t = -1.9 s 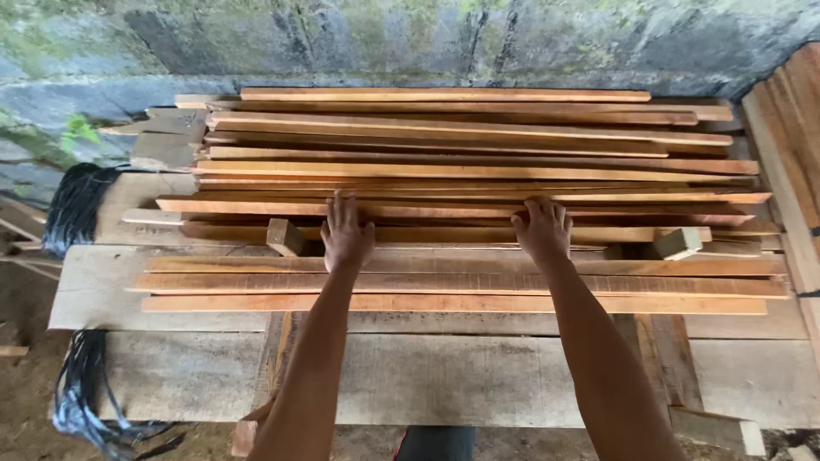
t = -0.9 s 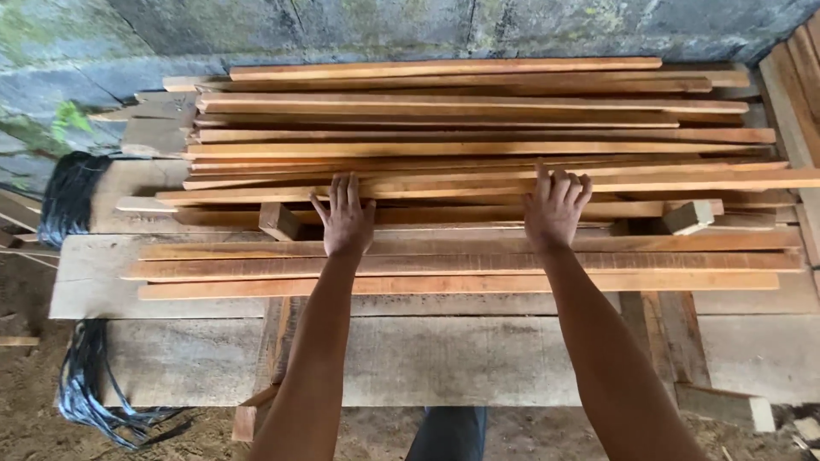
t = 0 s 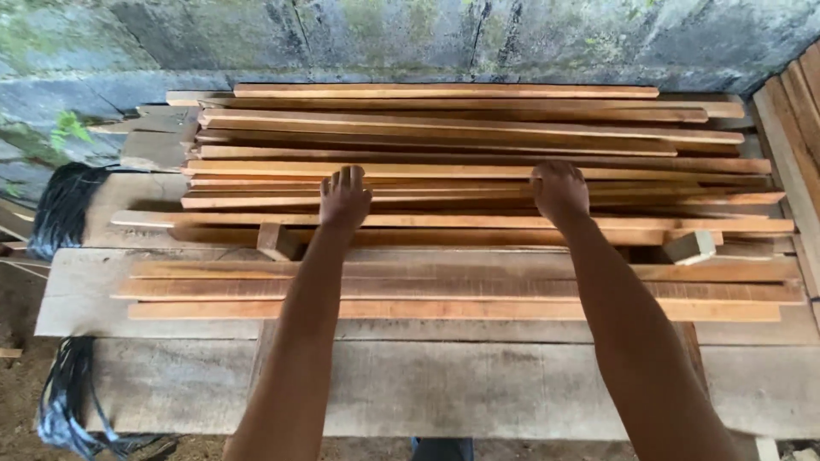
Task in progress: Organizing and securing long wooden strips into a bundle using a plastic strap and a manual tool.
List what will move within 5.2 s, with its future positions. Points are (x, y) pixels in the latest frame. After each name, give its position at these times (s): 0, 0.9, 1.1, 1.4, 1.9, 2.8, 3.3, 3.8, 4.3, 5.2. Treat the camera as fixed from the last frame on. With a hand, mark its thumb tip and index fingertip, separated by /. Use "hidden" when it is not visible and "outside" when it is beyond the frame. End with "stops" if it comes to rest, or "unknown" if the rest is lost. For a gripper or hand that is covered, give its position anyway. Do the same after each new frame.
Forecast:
long light-orange wooden strip: (468, 172) (486, 159) (485, 178) (484, 213) (470, 276) (463, 305) (462, 287) (455, 295) stops
left hand: (365, 194)/(360, 176) (314, 143)/(314, 137) (286, 166)/(286, 159) (289, 215)/(284, 200) (320, 279)/(301, 265) (363, 323)/(358, 293) (347, 301)/(342, 282) (345, 300)/(338, 301) (388, 310)/(387, 251) (399, 307)/(393, 244)
right hand: (539, 181)/(536, 174) (586, 159)/(607, 132) (615, 185)/(643, 170) (649, 226)/(663, 207) (605, 276)/(621, 268) (561, 324)/(571, 296) (563, 303)/(579, 284) (561, 309)/(569, 295) (515, 314)/(513, 253) (500, 284)/(502, 249)

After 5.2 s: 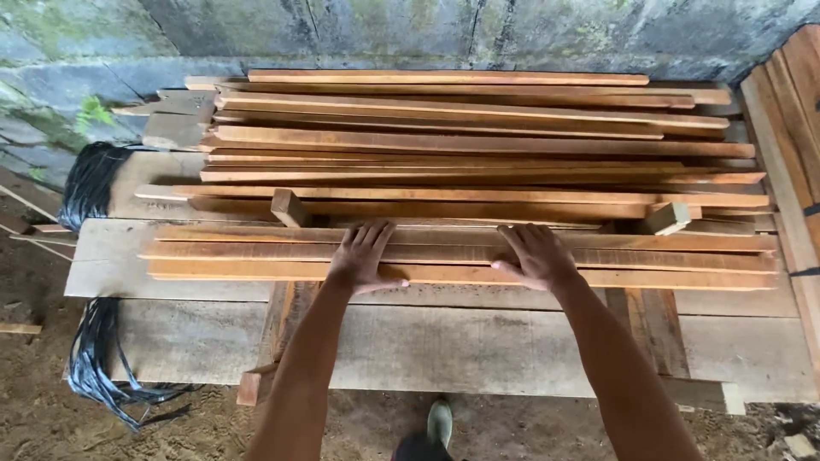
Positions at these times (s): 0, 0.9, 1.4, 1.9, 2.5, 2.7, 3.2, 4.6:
left hand: (400, 285)/(394, 224) (391, 369)/(379, 335) (390, 363)/(385, 332) (395, 356)/(385, 323) (391, 363)/(385, 331) (391, 361)/(386, 329) (394, 362)/(393, 329) (393, 231)/(384, 228)
right hand: (498, 263)/(501, 229) (504, 363)/(524, 327) (506, 379)/(525, 323) (504, 378)/(526, 318) (502, 385)/(528, 322) (506, 381)/(527, 322) (514, 376)/(528, 322) (519, 210)/(526, 220)

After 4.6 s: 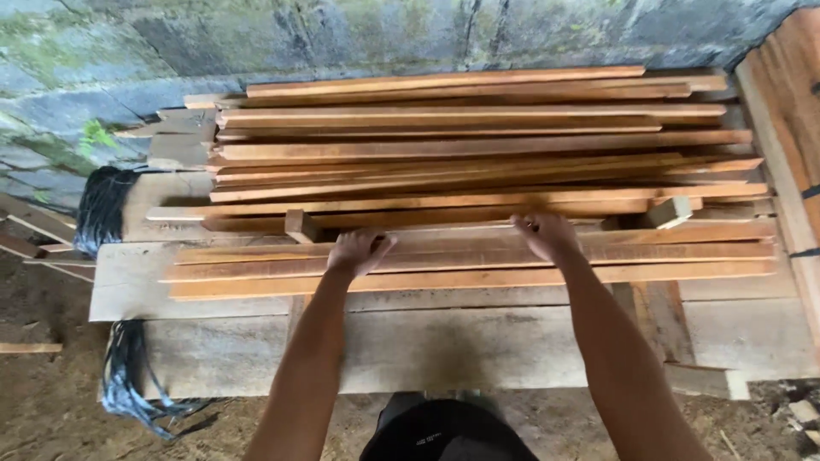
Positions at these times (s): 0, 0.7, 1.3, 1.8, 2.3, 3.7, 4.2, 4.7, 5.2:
long reddish-orange wooden strip: (459, 200) (445, 210) (453, 211) (448, 211) (451, 216) (455, 271) (466, 300) (466, 304) (462, 287)
left hand: (389, 245)/(380, 241) (384, 222)/(372, 198) (385, 225)/(365, 212) (383, 226)/(366, 211) (382, 228)/(364, 211) (383, 277)/(362, 260) (389, 313)/(375, 291) (376, 307)/(374, 284) (399, 305)/(390, 244)
right hand: (511, 219)/(518, 226) (509, 218)/(523, 200) (513, 218)/(529, 199) (513, 220)/(534, 204) (513, 223)/(530, 196) (532, 278)/(557, 257) (529, 306)/(546, 291) (530, 306)/(547, 284) (517, 302)/(511, 239)

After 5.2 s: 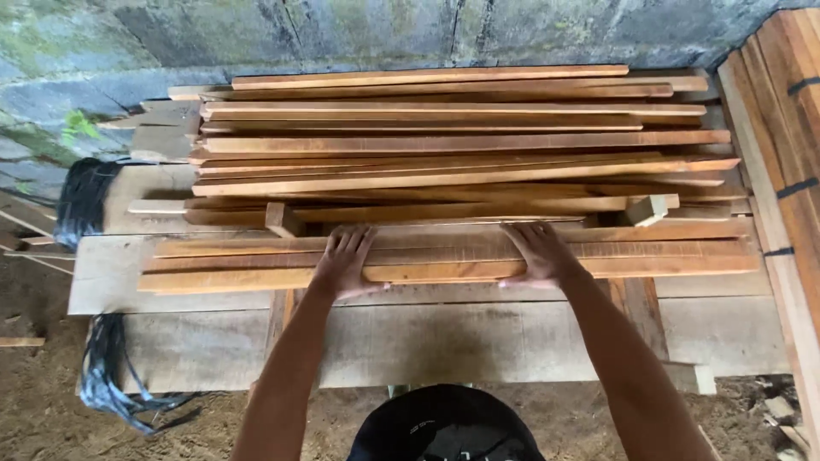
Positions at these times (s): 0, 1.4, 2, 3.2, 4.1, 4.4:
left hand: (385, 290)/(377, 229) (398, 292)/(398, 233) (403, 293)/(406, 234) (354, 289)/(350, 240) stops
right hand: (503, 287)/(497, 224) (451, 286)/(443, 231) (450, 293)/(443, 231) (488, 285)/(489, 230) stops

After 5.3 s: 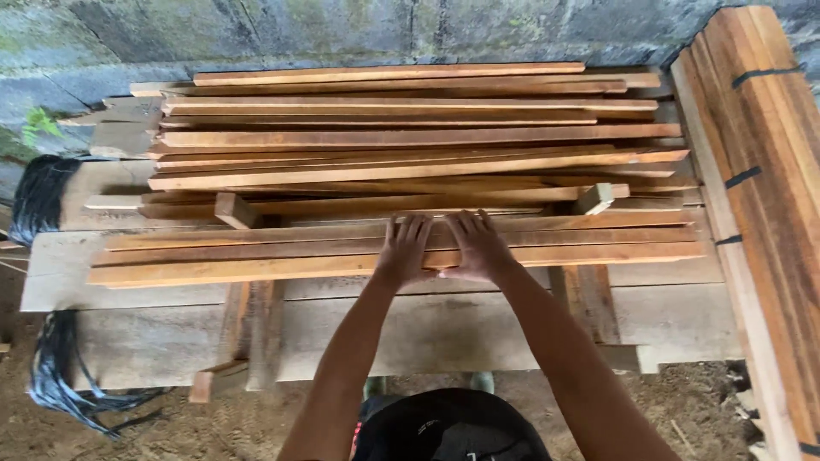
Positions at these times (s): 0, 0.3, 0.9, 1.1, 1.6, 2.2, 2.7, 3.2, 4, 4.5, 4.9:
long reddish-orange wooden strip: (405, 261) (406, 256) (418, 254) stops
left hand: (430, 274)/(428, 217) (432, 271)/(431, 213) (427, 272)/(428, 214) (426, 272)/(425, 214) (498, 269)/(488, 212) (500, 269)/(489, 211) (498, 267)/(488, 212) (500, 267)/(493, 212) (506, 270)/(495, 211) (443, 261)/(443, 210) (382, 279)/(366, 220)
right hand: (447, 274)/(443, 215) (502, 269)/(485, 204) (548, 265)/(540, 212) (545, 266)/(537, 211) (543, 263)/(542, 211) (596, 260)/(609, 207) (597, 260)/(610, 205) (589, 255)/(612, 204) (535, 267)/(532, 208) (533, 262)/(530, 208) (527, 271)/(527, 212)

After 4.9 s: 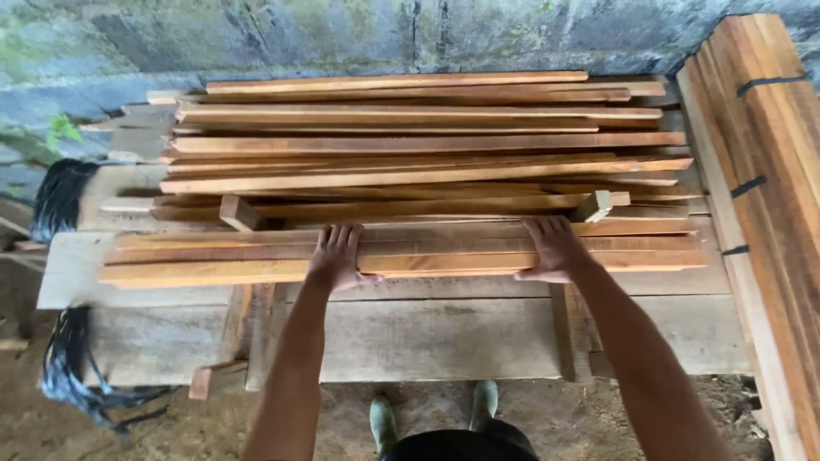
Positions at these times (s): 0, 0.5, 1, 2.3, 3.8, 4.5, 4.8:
long reddish-orange wooden strip: (410, 264) (395, 264) (387, 263) (399, 265) (385, 266) (346, 269) (363, 276)
left hand: (376, 284)/(362, 226) (371, 283)/(357, 227) (352, 281)/(356, 222) (318, 283)/(312, 226) (240, 284)/(221, 224) (124, 245)/(143, 242) (135, 253)/(154, 238)
right hand: (521, 280)/(521, 221) (415, 276)/(419, 223) (413, 273)/(416, 221) (424, 274)/(427, 224) (332, 282)/(335, 225) (305, 279)/(310, 225) (314, 253)/(330, 233)

